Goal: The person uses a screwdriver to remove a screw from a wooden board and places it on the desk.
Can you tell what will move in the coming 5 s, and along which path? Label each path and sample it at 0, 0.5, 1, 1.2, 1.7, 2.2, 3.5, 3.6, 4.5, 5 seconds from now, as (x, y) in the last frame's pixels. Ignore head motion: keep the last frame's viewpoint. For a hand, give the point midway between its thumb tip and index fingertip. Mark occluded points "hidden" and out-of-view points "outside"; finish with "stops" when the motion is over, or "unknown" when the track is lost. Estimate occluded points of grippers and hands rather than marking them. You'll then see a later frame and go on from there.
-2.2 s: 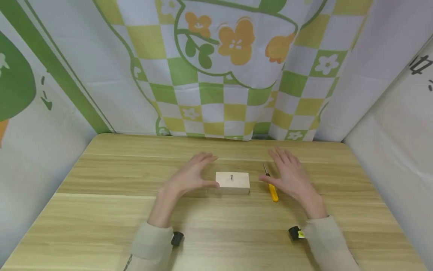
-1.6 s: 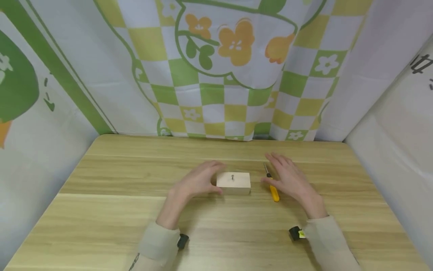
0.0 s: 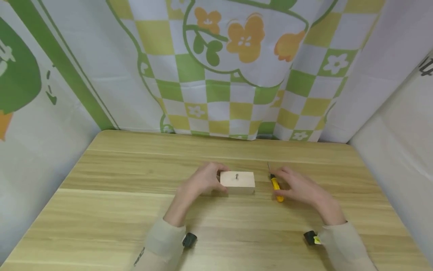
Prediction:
yellow-handled screwdriver: (276, 185) (276, 186) (274, 183) (273, 181) (272, 176) (268, 166) (242, 159) stops
right hand: (263, 182) (266, 192) (266, 186) (264, 183) (262, 176) (259, 161) (232, 153) (230, 154) (230, 150) (228, 150)

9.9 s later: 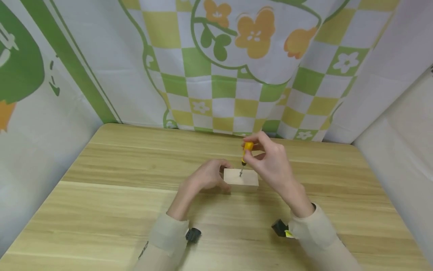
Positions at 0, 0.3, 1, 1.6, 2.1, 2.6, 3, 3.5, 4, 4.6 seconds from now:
right hand: (239, 147) (234, 146) (235, 148) (234, 149) (235, 149) (235, 146) (230, 145) (238, 144) (241, 145) (237, 144)

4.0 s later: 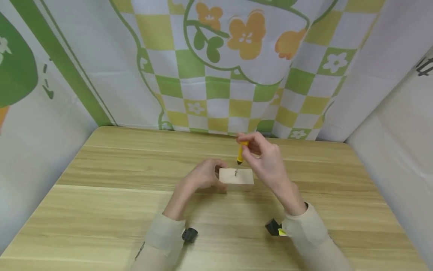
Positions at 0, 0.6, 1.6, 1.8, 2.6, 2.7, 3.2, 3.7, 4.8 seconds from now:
right hand: (235, 145) (231, 144) (231, 144) (231, 144) (233, 143) (233, 143) (230, 146) stops

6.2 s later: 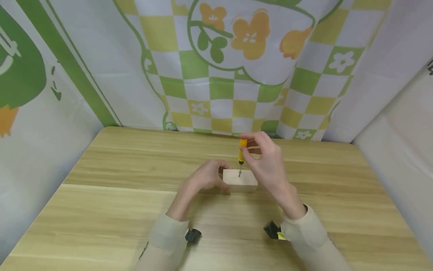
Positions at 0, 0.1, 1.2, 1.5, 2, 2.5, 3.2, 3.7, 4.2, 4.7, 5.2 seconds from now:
yellow-handled screwdriver: (242, 154) (241, 154) (244, 155) (244, 155) (245, 156) (250, 156) (261, 153) (274, 152) (278, 155) (281, 161) (284, 166)
small metal screw: (239, 175) (239, 174) (240, 174) (240, 174) (241, 174) (241, 174) (241, 175) (241, 175) (235, 173) (229, 171) (222, 169)
left hand: (225, 180) (225, 180) (225, 180) (225, 180) (225, 180) (225, 180) (232, 171) (237, 173) (237, 172) (238, 172) (221, 165)
right hand: (235, 143) (235, 143) (236, 146) (236, 145) (237, 146) (247, 146) (261, 145) (275, 146) (279, 156) (281, 166) (283, 171)

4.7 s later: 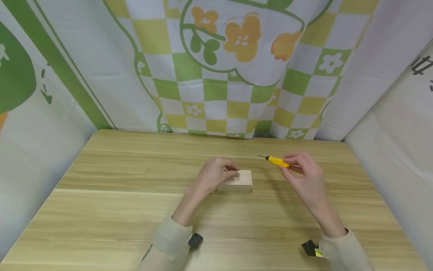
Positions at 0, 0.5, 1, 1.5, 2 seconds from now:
yellow-handled screwdriver: (275, 160) (277, 165) (274, 173) (272, 180) (272, 185)
small metal screw: (223, 172) (217, 170) (203, 174) (203, 183) (201, 187)
left hand: (233, 172) (216, 166) (203, 168) (199, 179) (199, 182)
right hand: (274, 166) (277, 170) (273, 175) (266, 187) (263, 193)

